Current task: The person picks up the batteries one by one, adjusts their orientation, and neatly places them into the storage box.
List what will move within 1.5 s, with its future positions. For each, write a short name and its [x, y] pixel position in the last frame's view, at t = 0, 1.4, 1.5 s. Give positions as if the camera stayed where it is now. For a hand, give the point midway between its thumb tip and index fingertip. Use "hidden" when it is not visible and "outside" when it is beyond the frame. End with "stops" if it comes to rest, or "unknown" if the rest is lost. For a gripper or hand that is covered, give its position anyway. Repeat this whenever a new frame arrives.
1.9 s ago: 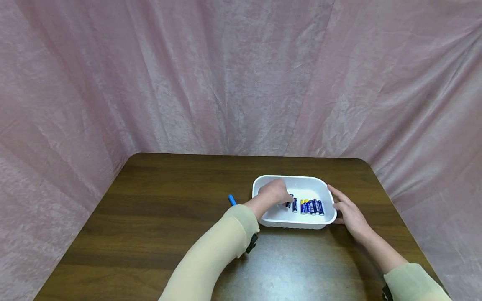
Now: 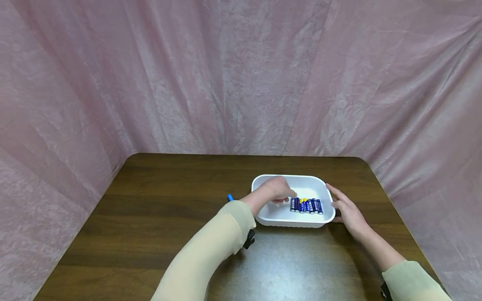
left hand: [289, 198] [289, 176] unknown

